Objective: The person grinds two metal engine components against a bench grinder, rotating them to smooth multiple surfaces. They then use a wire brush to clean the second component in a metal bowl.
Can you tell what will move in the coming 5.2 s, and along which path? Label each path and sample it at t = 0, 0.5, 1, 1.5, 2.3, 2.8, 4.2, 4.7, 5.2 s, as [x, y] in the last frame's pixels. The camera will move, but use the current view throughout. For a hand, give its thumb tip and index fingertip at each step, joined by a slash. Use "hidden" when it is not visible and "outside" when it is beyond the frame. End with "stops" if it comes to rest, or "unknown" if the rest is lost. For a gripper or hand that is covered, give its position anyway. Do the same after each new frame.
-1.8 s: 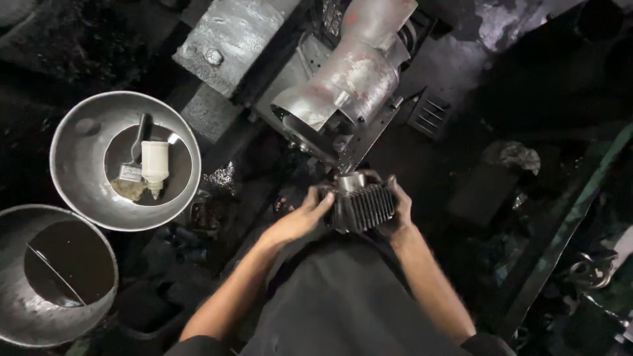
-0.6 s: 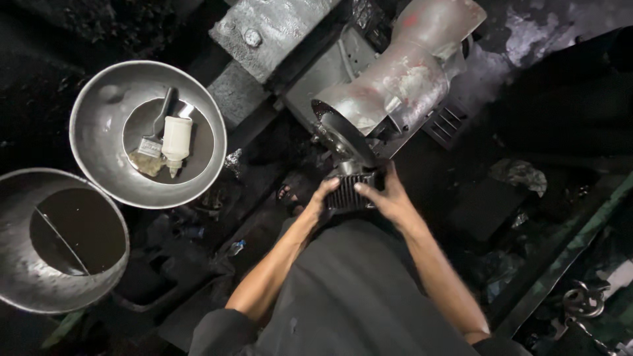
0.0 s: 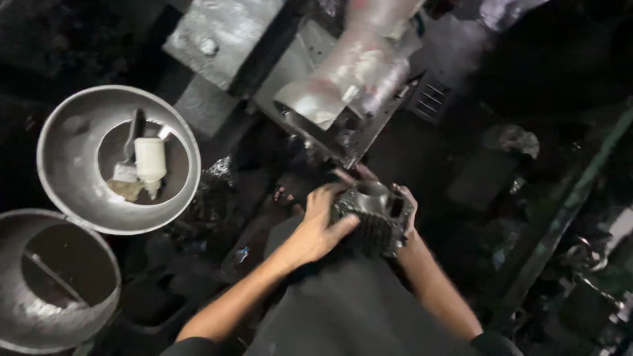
finned metal engine cylinder block: [372, 216] [355, 187] [351, 182] [324, 185] [394, 217] [335, 191] [351, 192] [403, 220] [346, 189]
left hand: [353, 223]/[341, 188] [348, 184]/[332, 165] [332, 170]/[356, 168] [318, 189]/[302, 160] [370, 221]/[370, 180] [337, 198]/[314, 170] [324, 192]/[331, 179] [367, 222]/[357, 187] [339, 188]/[329, 173]
right hand: [397, 186]/[357, 170] [386, 164]/[367, 160] [372, 166]/[369, 160] [354, 165]/[341, 153] [411, 185]/[376, 187] [352, 163]/[338, 171] [374, 167]/[357, 166] [430, 183]/[389, 178] [370, 155]/[354, 161]

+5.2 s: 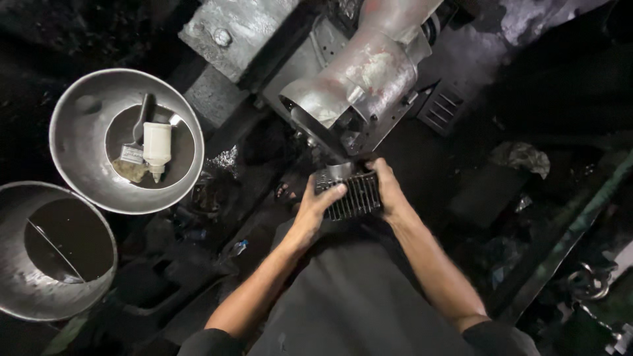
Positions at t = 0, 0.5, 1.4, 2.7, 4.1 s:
finned metal engine cylinder block: [347, 192] [395, 212] [366, 169] [337, 172] [358, 172]
left hand: [340, 191]/[331, 175] [367, 245]/[384, 168] [341, 183]/[358, 164] [323, 176]/[335, 165] [335, 181]/[344, 170]
right hand: [373, 160]/[357, 165] [434, 218]/[419, 200] [386, 164]/[380, 153] [363, 148]/[349, 139] [381, 148]/[365, 145]

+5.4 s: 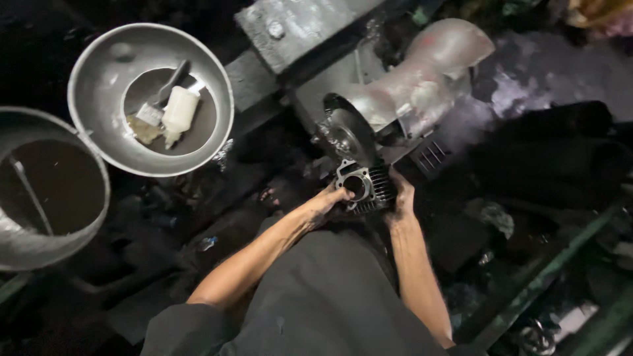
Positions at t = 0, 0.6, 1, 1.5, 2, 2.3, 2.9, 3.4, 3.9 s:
finned metal engine cylinder block: [365, 186] [376, 193] [381, 192] [357, 189] [392, 200] [370, 193] [374, 210] [377, 185] [393, 199]
left hand: [347, 195]/[352, 184] [356, 196]/[366, 180] [351, 192]/[372, 189] [340, 191]/[351, 190] [360, 196]/[373, 195] [348, 187]/[358, 189] [350, 220]/[355, 184] [357, 180]/[370, 182] [371, 209]/[363, 178]
right hand: [392, 170]/[379, 168] [406, 186]/[395, 171] [404, 181]/[404, 158] [383, 178]/[371, 168] [427, 191]/[410, 173] [399, 160]/[380, 159] [412, 174]/[384, 182] [410, 162]/[391, 157] [429, 194]/[413, 174]

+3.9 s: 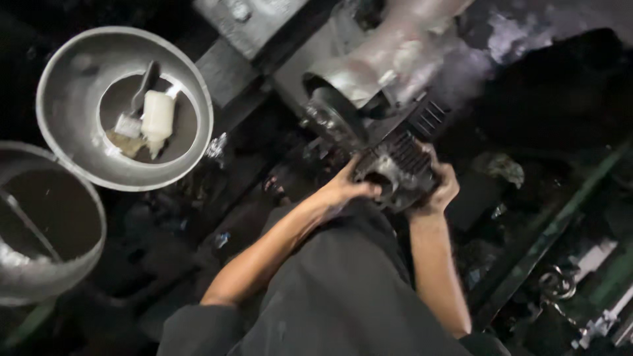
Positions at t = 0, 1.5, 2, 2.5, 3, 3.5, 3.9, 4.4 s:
finned metal engine cylinder block: [399, 173] [381, 180] [342, 166] [367, 167] [338, 156] [405, 175] [411, 196] [363, 166]
left hand: [377, 187]/[365, 154] [383, 197]/[363, 155] [351, 188]/[322, 149] [364, 171]/[346, 141] [339, 177]/[315, 139] [400, 194]/[380, 146] [382, 225]/[398, 165] [341, 180]/[332, 156]
right hand: [437, 164]/[418, 145] [406, 177]/[384, 158] [366, 164]/[345, 151] [392, 157]/[374, 154] [368, 148]/[348, 143] [443, 179]/[415, 163] [422, 236]/[461, 185] [386, 192]/[376, 150]

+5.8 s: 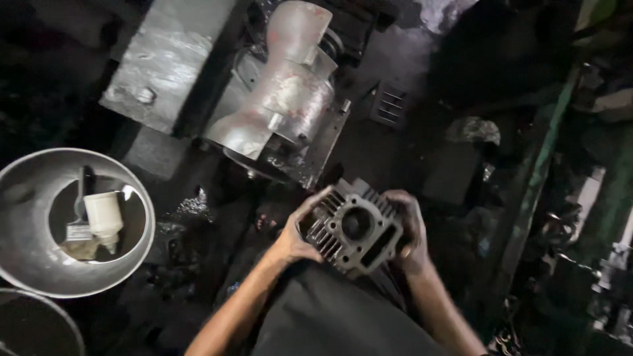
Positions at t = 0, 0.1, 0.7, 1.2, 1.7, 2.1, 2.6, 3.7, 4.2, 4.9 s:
finned metal engine cylinder block: [354, 228] [348, 235] [300, 198] [334, 196] [380, 199] [318, 202] [310, 187] [324, 196] [301, 188] [390, 208]
left hand: [325, 261]/[329, 189] [316, 258]/[324, 205] [269, 204]/[269, 189] [308, 197]/[302, 186] [360, 229]/[349, 165] [304, 223]/[291, 195] [293, 194]/[279, 178] [309, 216]/[293, 187] [276, 194]/[272, 182] [369, 260]/[358, 173]
right hand: [388, 263]/[389, 184] [393, 252]/[358, 181] [333, 195]/[304, 188] [360, 198]/[332, 178] [391, 251]/[426, 171] [350, 207]/[330, 181] [346, 182]/[320, 179] [359, 206]/[326, 167] [329, 181]/[308, 182] [386, 260]/[447, 186]

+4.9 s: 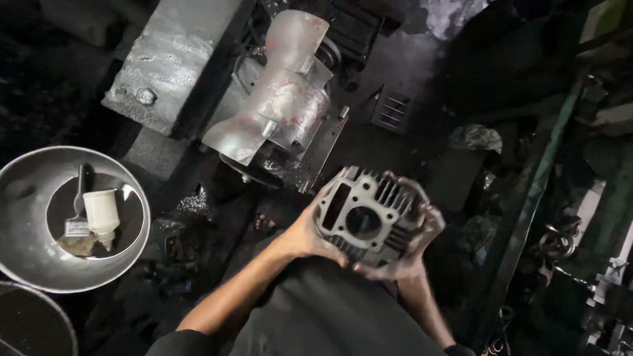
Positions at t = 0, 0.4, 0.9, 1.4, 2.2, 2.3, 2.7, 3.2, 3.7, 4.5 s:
finned metal engine cylinder block: [368, 218] [326, 215] [326, 198] [334, 168] [310, 195] [313, 191] [310, 191] [348, 221] [392, 229] [463, 171]
left hand: [343, 269]/[343, 177] [313, 251]/[313, 196] [304, 216]/[302, 179] [332, 182]/[337, 172] [315, 221]/[284, 181] [312, 207]/[279, 181] [305, 199]/[276, 177] [313, 265]/[311, 207] [352, 229]/[355, 219] [426, 156]/[449, 170]
right hand: [358, 270]/[423, 201] [360, 230]/[326, 179] [333, 196]/[336, 164] [331, 178]/[344, 133] [336, 184]/[317, 182] [333, 181]/[314, 181] [332, 181]/[310, 181] [362, 207]/[347, 191] [415, 226]/[400, 205] [472, 187]/[479, 162]

